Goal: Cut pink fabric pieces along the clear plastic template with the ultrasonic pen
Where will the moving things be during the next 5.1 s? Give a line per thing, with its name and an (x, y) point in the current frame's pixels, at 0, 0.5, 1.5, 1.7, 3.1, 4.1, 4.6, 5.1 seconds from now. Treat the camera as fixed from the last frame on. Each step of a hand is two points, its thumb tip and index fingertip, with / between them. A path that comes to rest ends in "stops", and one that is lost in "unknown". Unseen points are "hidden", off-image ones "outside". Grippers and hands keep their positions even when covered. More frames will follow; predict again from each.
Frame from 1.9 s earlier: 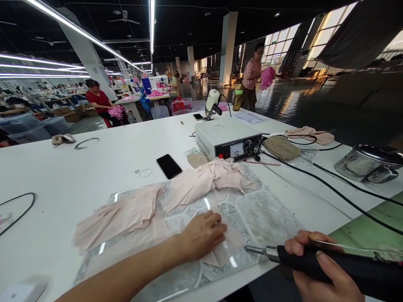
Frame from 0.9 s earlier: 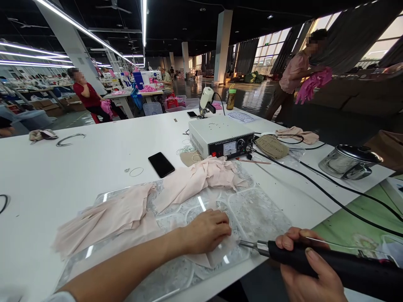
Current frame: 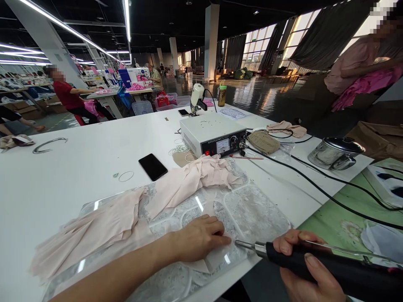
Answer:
black ultrasonic pen with metal tip: (326, 268) (323, 266) (319, 263) (319, 263) (327, 263) (305, 257) (298, 250) (293, 245)
sheer pale pink fabric piece: (211, 256) (213, 260) (211, 261) (211, 261) (214, 257) (216, 258) (219, 258) (219, 258)
right hand: (309, 254)/(305, 243) (312, 252)/(308, 243) (305, 249)/(303, 246) (298, 248)/(302, 248) (296, 244)/(295, 242) (292, 243)/(292, 243) (288, 238)/(287, 234) (274, 233)/(275, 231)

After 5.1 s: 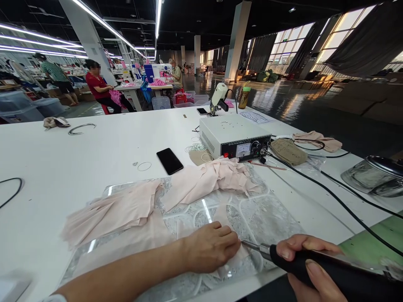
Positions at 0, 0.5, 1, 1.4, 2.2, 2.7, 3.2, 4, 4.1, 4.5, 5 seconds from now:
black ultrasonic pen with metal tip: (329, 270) (343, 280) (341, 277) (325, 260) (335, 277) (342, 279) (323, 256) (313, 255) (313, 256) (317, 259) (308, 251)
sheer pale pink fabric piece: (231, 263) (227, 261) (227, 260) (226, 259) (227, 261) (228, 257) (226, 255) (226, 253) (221, 251) stops
left hand: (233, 252)/(238, 244) (230, 249)/(236, 243) (227, 248)/(235, 242) (228, 250)/(236, 242) (227, 249)/(232, 242) (226, 245)/(233, 239) (223, 247)/(231, 239) (223, 244)/(230, 236) (221, 238)/(227, 232) stops
right hand: (304, 252)/(304, 250) (312, 256)/(310, 256) (314, 255)/(311, 253) (294, 240)/(295, 240) (301, 253)/(299, 252) (303, 252)/(298, 253) (290, 233)/(286, 232) (279, 232)/(281, 235) (281, 236)/(283, 236) (283, 235)/(282, 237) (284, 234)/(283, 233)

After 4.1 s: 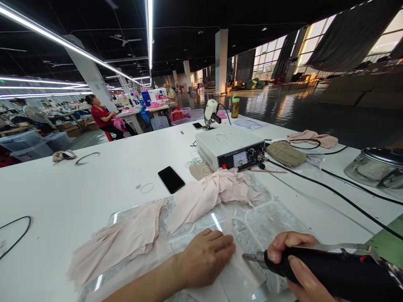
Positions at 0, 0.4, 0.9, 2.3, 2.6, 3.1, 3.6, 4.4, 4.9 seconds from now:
black ultrasonic pen with metal tip: (322, 268) (327, 272) (316, 263) (296, 238) (297, 238) (302, 237) (297, 237) (293, 231) (291, 227)
right hand: (287, 249)/(290, 249) (289, 247)/(289, 250) (289, 246)/(289, 245) (268, 224)/(269, 224) (267, 224)/(271, 227) (275, 221)/(276, 222) (271, 222)/(271, 223) (268, 218)/(269, 217) (265, 216)/(266, 216)

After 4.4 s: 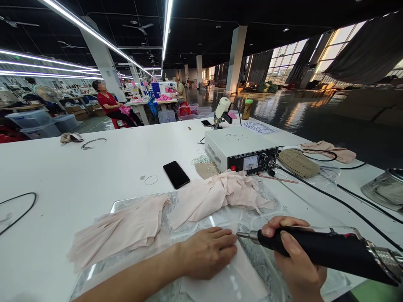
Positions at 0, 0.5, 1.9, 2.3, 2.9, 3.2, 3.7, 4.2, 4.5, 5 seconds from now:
black ultrasonic pen with metal tip: (312, 247) (309, 242) hidden hidden outside stops
sheer pale pink fabric piece: (232, 273) (232, 272) (235, 284) (229, 286) (195, 290) (179, 292) (138, 295) (138, 287) (132, 267) hidden
small stack of pale pink fabric pieces: (130, 258) (130, 258) (130, 258) (130, 258) (130, 258) (130, 258) (142, 261) (155, 264) (155, 250) hidden
left hand: (233, 259)/(237, 255) (233, 259)/(236, 255) (214, 274)/(213, 272) (212, 281)/(216, 283) (178, 272)/(182, 276) (130, 274)/(135, 276) outside/(101, 295) outside (83, 283)/(96, 284) (142, 229)/(149, 225)

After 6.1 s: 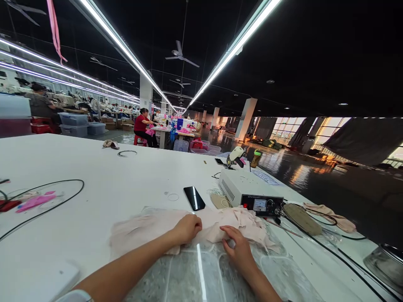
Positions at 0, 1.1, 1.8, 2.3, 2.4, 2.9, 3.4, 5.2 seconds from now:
sheer pale pink fabric piece: (213, 228) (217, 290) (221, 292) outside outside outside outside outside
left hand: (205, 230)/(203, 226) outside outside outside outside (242, 289)/outside (238, 283)/(239, 290) outside
right hand: (226, 240)/(218, 228) (253, 300)/(242, 281) outside/(242, 300) outside outside (255, 293)/(243, 283) outside outside

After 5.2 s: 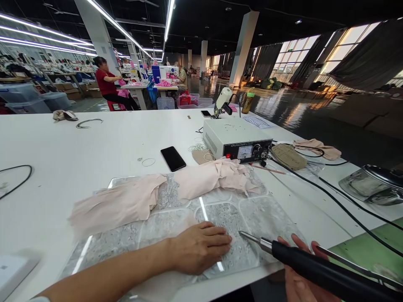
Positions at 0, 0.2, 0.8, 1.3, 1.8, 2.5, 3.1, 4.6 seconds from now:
black ultrasonic pen with metal tip: (329, 271) (323, 266) (310, 251) (302, 246) (300, 244) (294, 236) (306, 248) (277, 244)
sheer pale pink fabric piece: (180, 264) (179, 265) (181, 267) (181, 268) (180, 268) (180, 267) (175, 269) (172, 271)
left hand: (223, 261)/(234, 252) (224, 260)/(234, 251) (223, 259)/(232, 254) (224, 260)/(232, 252) (223, 259)/(230, 251) (223, 259)/(230, 251) (218, 263)/(225, 253) (210, 261)/(218, 255)
right hand: (288, 267)/(297, 242) (307, 257)/(315, 236) (309, 242)/(306, 239) (296, 235)/(298, 235) (287, 234)/(294, 235) (279, 228)/(283, 227) (283, 232)/(284, 232) (260, 230)/(264, 231)

